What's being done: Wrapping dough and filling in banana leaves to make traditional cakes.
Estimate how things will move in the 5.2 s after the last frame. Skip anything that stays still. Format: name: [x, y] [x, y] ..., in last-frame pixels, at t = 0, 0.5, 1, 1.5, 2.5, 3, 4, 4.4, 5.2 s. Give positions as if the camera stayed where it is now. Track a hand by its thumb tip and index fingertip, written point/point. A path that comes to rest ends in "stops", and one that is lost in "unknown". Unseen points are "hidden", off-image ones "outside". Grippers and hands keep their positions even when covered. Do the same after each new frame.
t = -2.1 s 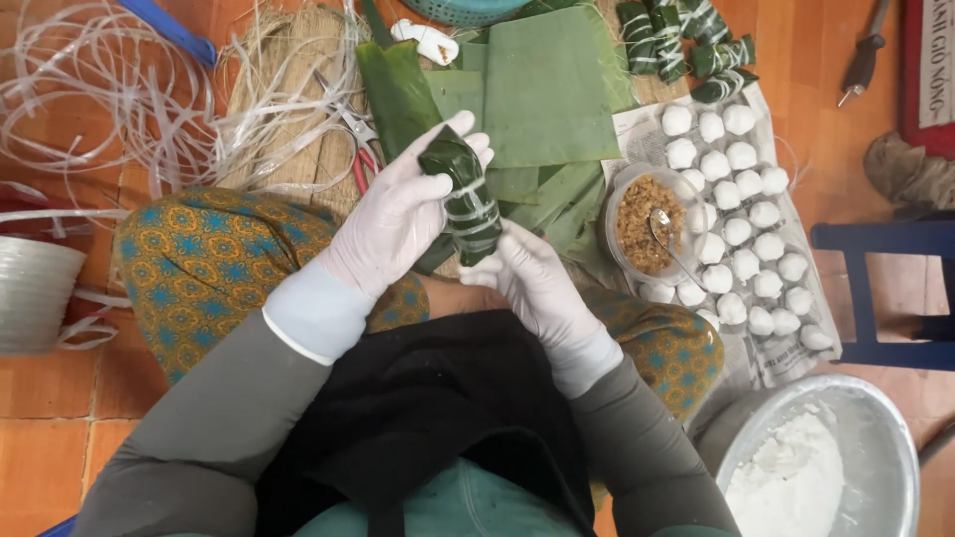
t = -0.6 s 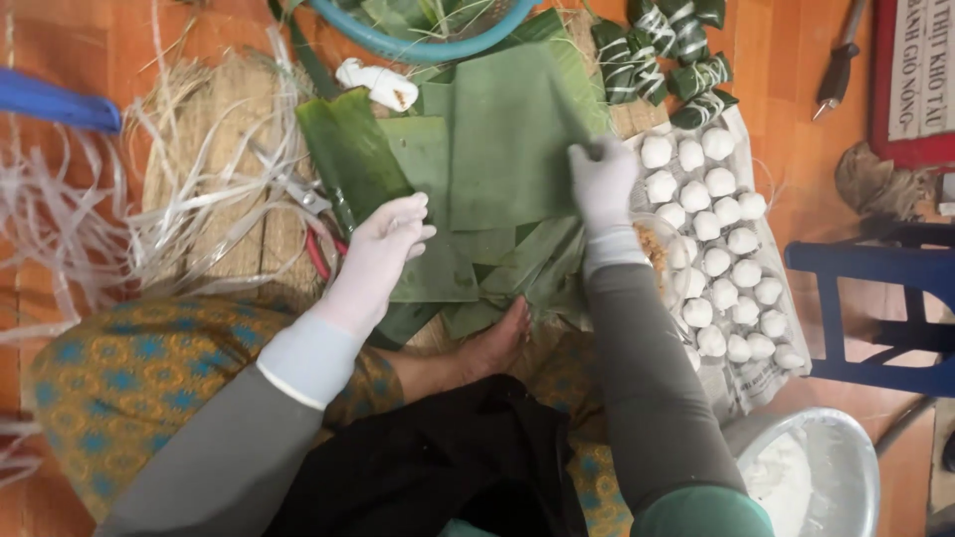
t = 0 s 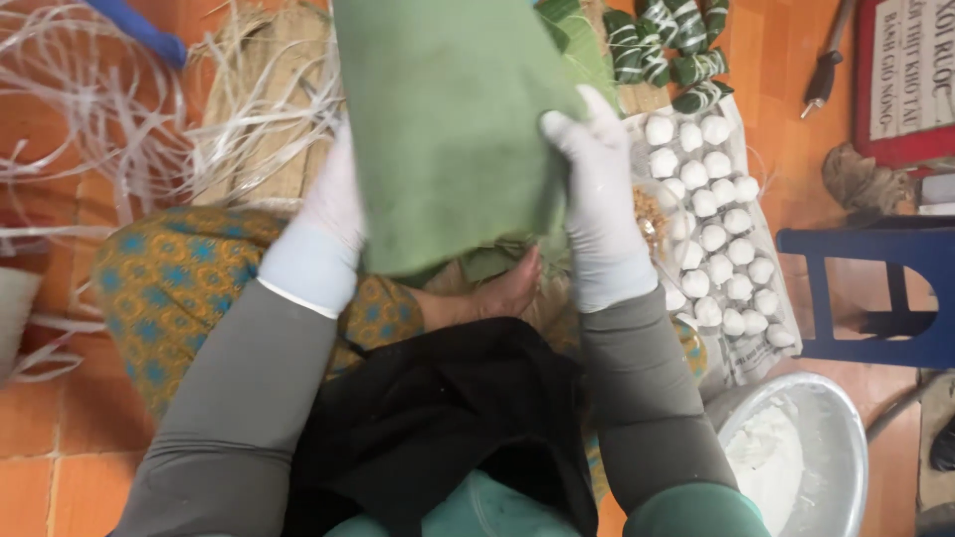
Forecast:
large banana leaf sheet: [452, 127] [420, 169] [416, 171] [408, 175] hidden hidden hidden hidden hidden
glossy banana leaf sheet: hidden [553, 134] [544, 134] [634, 69] [421, 170] [417, 185] [387, 179] stops
small banana leaf sheet: [499, 107] [499, 107] [499, 107] [499, 107] [499, 107] [492, 114] [418, 190] [424, 175] [460, 170]
left hand: [366, 79]/[439, 79] [365, 134]/[352, 115] [353, 137]/[342, 118] [350, 138]/[343, 122] [377, 159]/[348, 130] [346, 153]/[357, 129] [364, 134]/[357, 137] [368, 146]/[357, 120] [354, 128]/[361, 97]
right hand: [545, 131]/[538, 82] [525, 184]/[526, 175] [543, 137]/[561, 120] [692, 77]/[696, 69] [451, 253]/[442, 236] [535, 154]/[551, 139] [452, 223]/[459, 214] [463, 213]/[480, 187] [495, 212]/[505, 175]

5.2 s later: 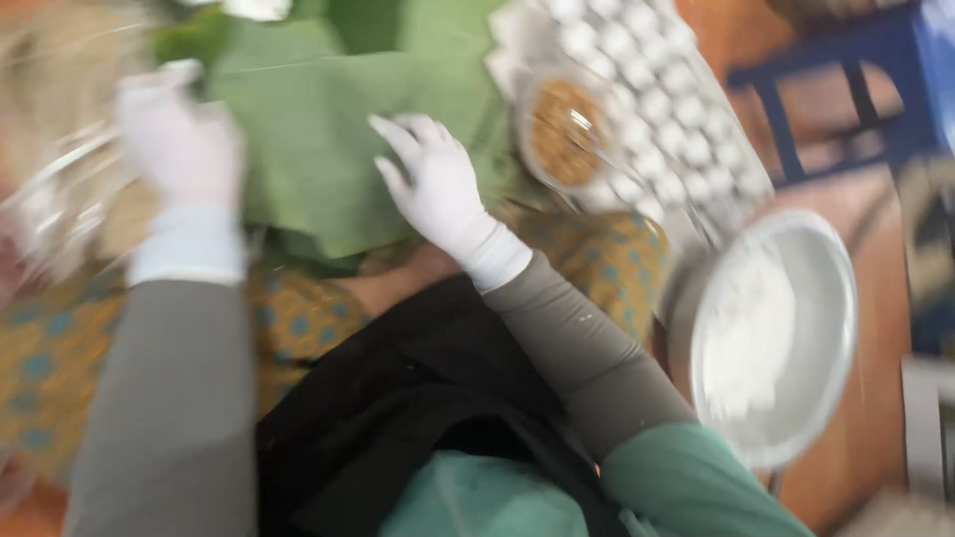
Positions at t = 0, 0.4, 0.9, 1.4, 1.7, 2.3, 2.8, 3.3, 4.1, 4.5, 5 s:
white dough ball: hidden [641, 204] [625, 193] [499, 172] [430, 202] [449, 218] [463, 203] [466, 230] [450, 212] [474, 191] [484, 197]
left hand: [201, 122]/[190, 83] [229, 138]/[222, 123] [373, 171]/[384, 138] [518, 152]/[516, 137] [445, 159]/[446, 172] [458, 179]/[473, 185] [475, 195]/[490, 186] [475, 208]/[484, 205] [457, 205]/[479, 168] [446, 180]/[480, 146] [487, 205]/[494, 158]
right hand: [391, 167]/[383, 122] [649, 205]/[654, 183] [618, 194]/[632, 182] [663, 174]/[668, 150] [668, 291]/[672, 292] [715, 300]/[718, 296] [475, 212]/[492, 195] [699, 243]/[703, 238] [436, 205]/[446, 125] [467, 162]/[476, 82] [534, 143]/[513, 93]

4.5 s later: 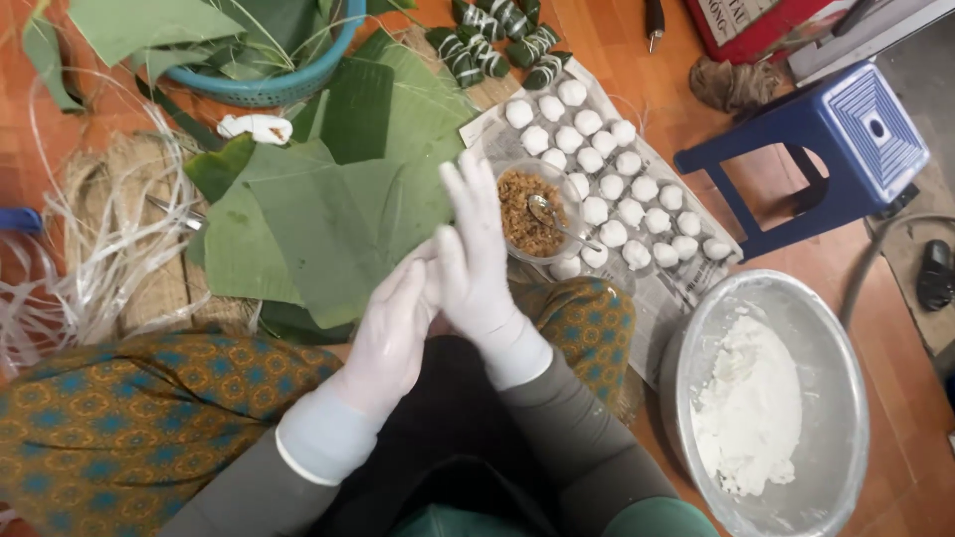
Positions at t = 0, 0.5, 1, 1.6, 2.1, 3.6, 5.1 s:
white dough ball: [436, 276] [448, 279] [424, 268] [434, 270] [440, 267] [433, 257] [471, 240]
metal spoon: [554, 221] [554, 221] [554, 221] [554, 221] [554, 221] [557, 209] [528, 219]
left hand: [410, 269]/[443, 235] [450, 287]/[458, 243] [417, 277]/[422, 235] [424, 276]/[423, 242] [424, 274]/[422, 235] [432, 251]/[452, 235] [460, 226]/[475, 212]
right hand: [426, 254]/[429, 190] [483, 234]/[465, 192] [429, 286]/[432, 236] [443, 267]/[444, 250] [456, 264]/[452, 244] [569, 203]/[571, 186] [543, 228]/[540, 225]

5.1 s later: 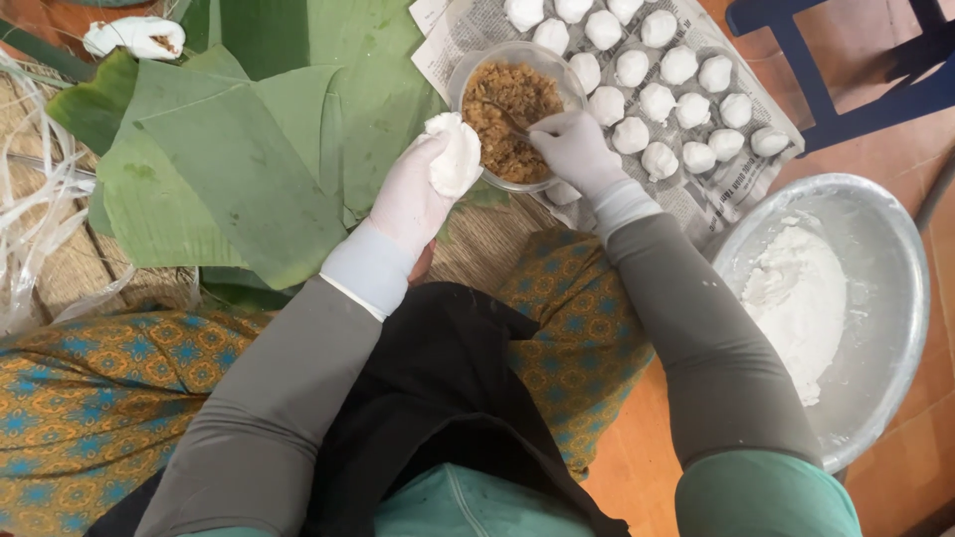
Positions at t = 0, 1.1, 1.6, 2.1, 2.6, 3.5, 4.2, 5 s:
white dough ball: [454, 154] [495, 112] [499, 115] [480, 113] [465, 109] [480, 122] [427, 129] [288, 179]
metal spoon: [519, 127] [519, 112] [536, 116] [549, 132] [532, 142] [547, 111] [530, 132] [530, 132]
left hand: [439, 137]/[456, 119] [464, 90]/[474, 67] [471, 86]/[487, 69] [456, 78]/[474, 64] [441, 81]/[459, 65] [464, 99]/[469, 79] [383, 100]/[426, 77] [265, 171]/[268, 129]
right hand: [536, 137]/[532, 132] [531, 163]/[530, 116] [556, 164]/[552, 119] [572, 145]/[561, 121] [552, 151]/[534, 137] [571, 136]/[562, 110] [421, 166]/[441, 107] [289, 184]/[289, 143]

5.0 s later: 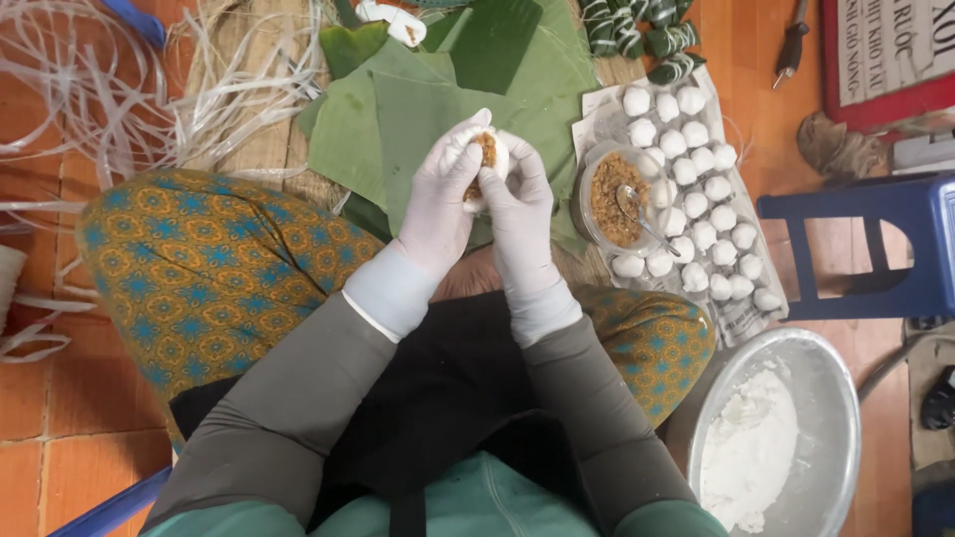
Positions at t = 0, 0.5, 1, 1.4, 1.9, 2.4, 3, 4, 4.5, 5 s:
white dough ball: [482, 161] [476, 166] [472, 172] [475, 180] [470, 177] [454, 160] [463, 157] [407, 206] [428, 157] [415, 133]
left hand: [475, 147]/[484, 117] [467, 155]/[474, 125] [429, 144]/[474, 124] [448, 153]/[477, 132] [453, 151]/[469, 127] [434, 142]/[445, 111] [439, 145]/[455, 112] [400, 161]/[396, 136] [424, 128]/[412, 115] [408, 111]/[399, 94]
right hand: [482, 166]/[497, 135] [493, 154]/[487, 145] [486, 157]/[490, 143] [480, 165]/[490, 151] [484, 175]/[494, 146] [467, 179]/[466, 152] [455, 191]/[469, 157] [410, 213]/[410, 190] [431, 175]/[436, 154] [421, 155]/[432, 127]

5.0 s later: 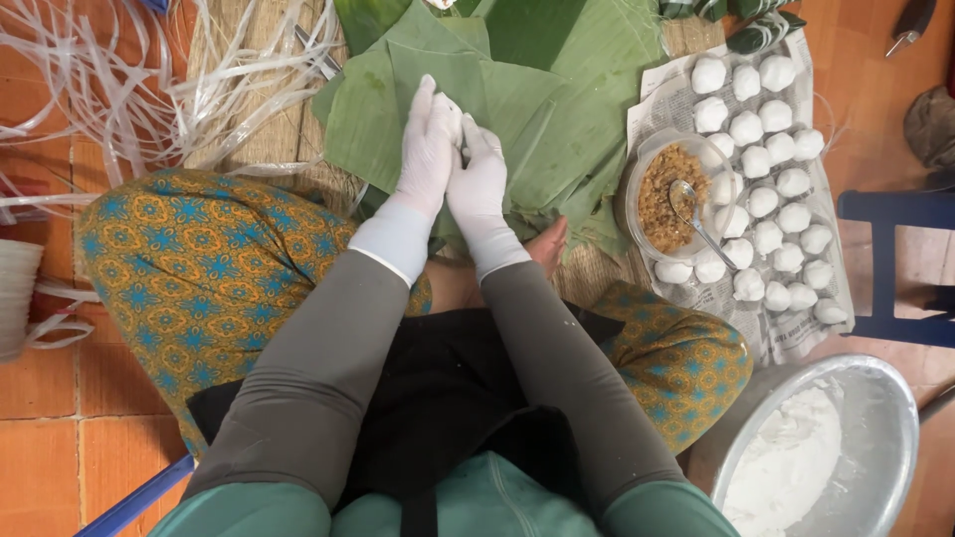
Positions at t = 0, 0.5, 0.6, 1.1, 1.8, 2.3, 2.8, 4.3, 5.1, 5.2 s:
large banana leaf sheet: hidden hidden hidden hidden [506, 128] [488, 125] [468, 138] [458, 142] [504, 162] [490, 168]
glossy banana leaf sheet: [363, 119] [379, 93] [377, 92] [453, 155] hidden hidden hidden hidden hidden hidden
small banana leaf sheet: [443, 127] [445, 140] [446, 139] [464, 139] hidden hidden hidden hidden hidden hidden
white dough ball: [448, 124] [441, 133] [441, 133] [452, 154] hidden hidden hidden hidden hidden hidden
left hand: [442, 100]/[433, 79] [393, 106]/[346, 70] [386, 118]/[334, 85] [444, 143]/[431, 136] [448, 118]/[398, 39] [501, 172]/[502, 135] [492, 167]/[487, 141] [501, 178]/[494, 130] [535, 200]/[515, 165] [529, 193]/[514, 158]
right hand: [452, 147]/[466, 118] [503, 141]/[537, 118] [504, 138]/[549, 121] [480, 136]/[482, 129] [541, 127]/[543, 108] [501, 181]/[510, 147] [532, 166]/[554, 153] [467, 213]/[492, 161] [527, 122]/[524, 76] [567, 86]/[579, 43]

